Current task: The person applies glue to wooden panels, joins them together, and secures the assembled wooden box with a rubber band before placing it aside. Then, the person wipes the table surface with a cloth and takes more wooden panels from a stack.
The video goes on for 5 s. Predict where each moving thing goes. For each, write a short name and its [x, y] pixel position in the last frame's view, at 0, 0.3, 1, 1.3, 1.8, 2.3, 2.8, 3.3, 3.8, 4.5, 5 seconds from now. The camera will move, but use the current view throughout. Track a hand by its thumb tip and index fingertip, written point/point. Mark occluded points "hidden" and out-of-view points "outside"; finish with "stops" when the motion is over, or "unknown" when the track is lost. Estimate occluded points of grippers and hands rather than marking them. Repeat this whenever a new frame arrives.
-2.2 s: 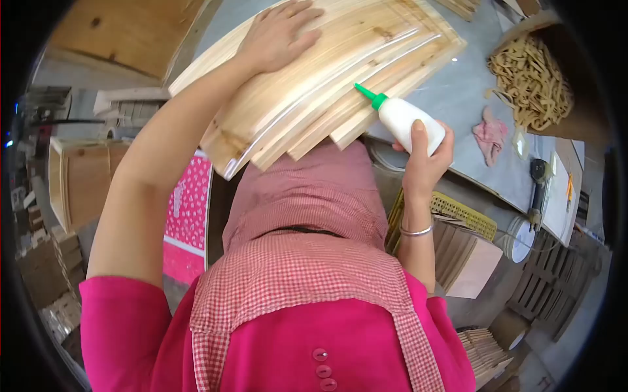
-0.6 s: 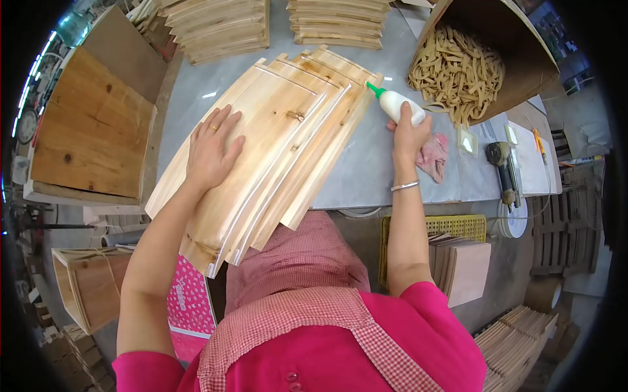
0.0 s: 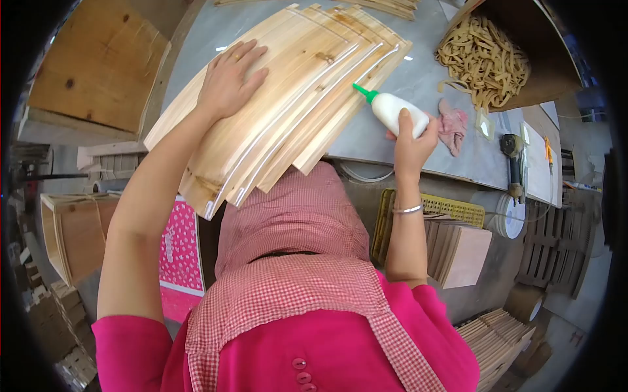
white glue bottle with green nozzle: [394, 112] [349, 168] [320, 196] [386, 152] [454, 95] [449, 59] [436, 79] [366, 173] [349, 189] [486, 148] [487, 155]
tapered wooden panel with large knot: [250, 113] [250, 113] [250, 113] [250, 113] [250, 113] [243, 98] [241, 101] [240, 98] [242, 100] [242, 100] [229, 87]
tapered wooden panel: [299, 111] [299, 111] [299, 111] [299, 111] [299, 111] [290, 109] [294, 105] [280, 105] [286, 109] [294, 110] [270, 115]
tapered wooden panel: [322, 116] [322, 116] [322, 116] [322, 116] [322, 116] [317, 109] [318, 107] [309, 108] [314, 109] [318, 113] [248, 119]
tapered wooden panel: [343, 113] [343, 113] [343, 113] [343, 113] [343, 113] [350, 102] [344, 107] [343, 105] [345, 110] [341, 110] [348, 109]
left hand: [262, 73]/[261, 49] [262, 76]/[258, 52] [203, 72]/[202, 55] [177, 196]/[189, 184] [254, 169]/[283, 162] [243, 161]/[276, 157] [234, 156]/[278, 151] [240, 155]/[281, 151] [246, 160]/[281, 154] [180, 183]/[205, 164] [127, 174]/[149, 136]
right hand: [404, 110]/[415, 112] [355, 169]/[372, 160] [331, 198]/[342, 183] [407, 154]/[405, 146] [467, 100]/[463, 102] [458, 56]/[459, 69] [447, 75]/[450, 82] [379, 169]/[394, 159] [362, 187]/[372, 176] [487, 152]/[494, 162] [376, 139]/[381, 114]

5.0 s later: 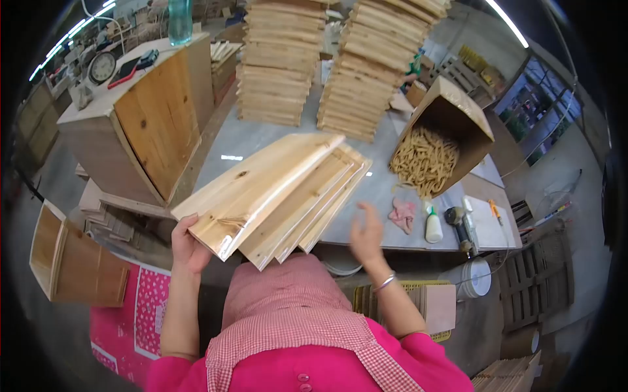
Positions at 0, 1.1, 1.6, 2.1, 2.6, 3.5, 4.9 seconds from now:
tapered wooden panel with large knot: [257, 186] [222, 168] [242, 177] [245, 170] [225, 187] [238, 184] [282, 182]
tapered wooden panel: [294, 206] [492, 128] [461, 108] [466, 117] stops
tapered wooden panel: [336, 208] [336, 208] [336, 208] [328, 200] [321, 191] [328, 208] [330, 213]
left hand: [196, 217]/[213, 199] [175, 260]/[193, 227] [202, 240]/[219, 218] [199, 234]/[212, 213] [177, 256]/[201, 235] [214, 255]/[227, 227] [285, 247]/[280, 240]
right hand: [357, 218]/[359, 204] [533, 214]/[542, 188] [481, 139]/[480, 125] [254, 251]/[245, 225] [202, 241]/[196, 216] [335, 265]/[329, 239] [342, 254]/[345, 228]

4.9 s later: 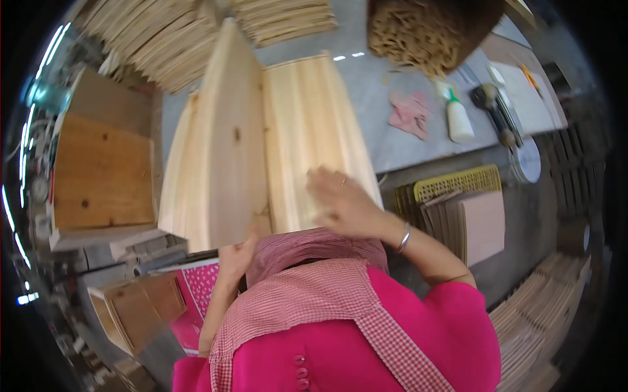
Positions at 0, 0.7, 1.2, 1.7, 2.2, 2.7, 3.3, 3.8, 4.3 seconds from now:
tapered wooden panel: [520, 10] [520, 10] [520, 10] [520, 10] [520, 10] [520, 10] [520, 10] outside [485, 25]
thin square plywood sheet: [484, 225] [484, 224] [501, 213] [278, 40] [277, 44] [274, 41] [276, 37] stops
left hand: [254, 231]/[249, 221] [240, 220]/[230, 208] [241, 225]/[236, 212] [245, 228]/[243, 220] [247, 231]/[246, 225] [254, 234]/[253, 226] [261, 233]/[256, 228] [246, 251]/[228, 215] [183, 129]/[176, 105]
right hand: [328, 208]/[319, 175] [461, 227]/[478, 222] [517, 216]/[517, 215] [291, 26]/[293, 23] [272, 35]/[277, 30] [267, 34]/[274, 25] [267, 33]/[273, 23] outside [457, 113]/[475, 94]

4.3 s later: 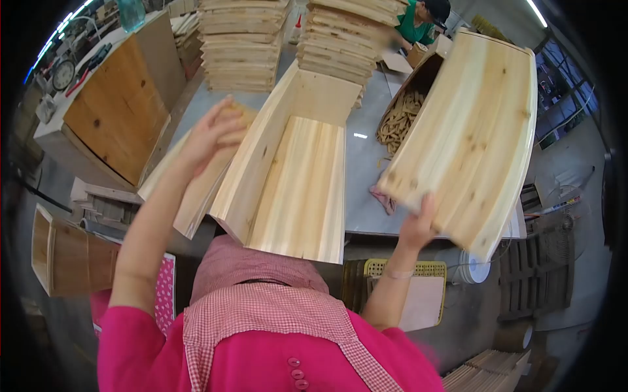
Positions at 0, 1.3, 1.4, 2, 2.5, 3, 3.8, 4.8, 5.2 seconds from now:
tapered wooden panel with large knot: [260, 157] [258, 174] [258, 174] [264, 178] [269, 174] [264, 159] [264, 159] [266, 151] [257, 201]
tapered wooden panel: [469, 142] [369, 180] [369, 180] [369, 181] [370, 183] [369, 177] [334, 257] stops
tapered wooden panel: [201, 181] [201, 181] [201, 181] [201, 181] [201, 181] [201, 181] [162, 130] [317, 140] [310, 150]
thin square plywood sheet: [325, 97] [324, 98] [323, 98] [322, 97] [317, 94] [305, 96] [305, 96] hidden hidden
left hand: [236, 122]/[233, 101] [302, 72]/[296, 73] [302, 73]/[296, 73] [300, 75]/[294, 75] [304, 73]/[294, 72] [257, 67]/[257, 62] [159, 188]/[158, 166] [229, 235]/[218, 182] [231, 230]/[229, 188]
right hand: [426, 196]/[444, 188] [352, 247]/[361, 234] [351, 247]/[360, 235] [350, 249]/[358, 237] [348, 251]/[356, 241] [348, 253]/[356, 238] [427, 235]/[444, 206] [346, 218]/[324, 187] [336, 220]/[319, 192]

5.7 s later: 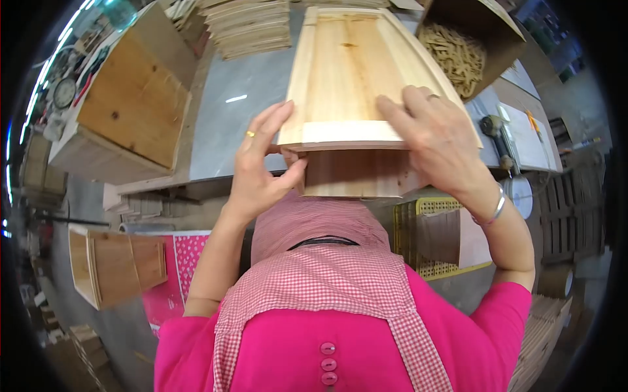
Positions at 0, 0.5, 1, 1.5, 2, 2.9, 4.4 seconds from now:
tapered wooden panel with large knot: [294, 167] [293, 173] [292, 169] [294, 172] [295, 175] [294, 180] hidden
tapered wooden panel: [410, 178] [410, 178] [420, 177] [429, 175] [423, 174] [427, 177] hidden
tapered wooden panel: [358, 78] [355, 85] [360, 92] [362, 85] [358, 83] [362, 84] [388, 63]
left hand: [302, 162]/[291, 106] [294, 163]/[293, 113] [300, 158]/[293, 111] [295, 153]/[290, 113] [289, 156]/[287, 115] [314, 66]/[306, 43] [397, 197]/[386, 154]
right hand: [407, 127]/[398, 111] [399, 134]/[383, 113] [393, 137]/[391, 123] [443, 161]/[457, 121] [445, 159]/[451, 124] [436, 80]/[422, 63] [408, 172]/[413, 161]

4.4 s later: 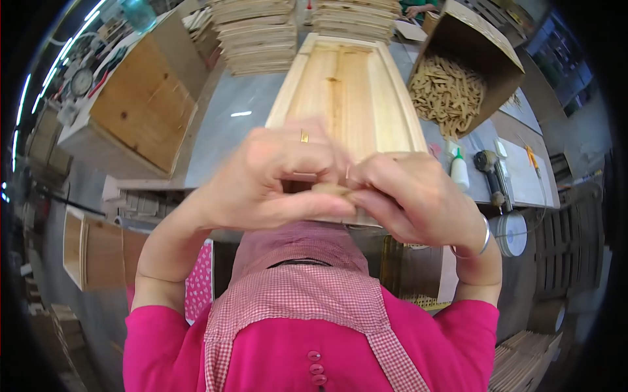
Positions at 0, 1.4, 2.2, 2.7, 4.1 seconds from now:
tapered wooden panel with large knot: hidden [272, 191] [272, 191] [272, 191] [270, 127]
tapered wooden panel: [341, 98] [341, 98] [331, 101] [320, 100] [229, 111]
tan rubber band: [339, 189] hidden hidden [347, 107] [341, 94]
left hand: [338, 225]/[333, 184] [260, 208]/[265, 195] [411, 188]/[432, 171] [413, 190]/[425, 175] [272, 182]/[255, 164]
right hand: [360, 202]/[362, 192] [402, 198]/[404, 181] [424, 171]/[421, 164] [404, 95]/[404, 94] [265, 200]/[246, 145]

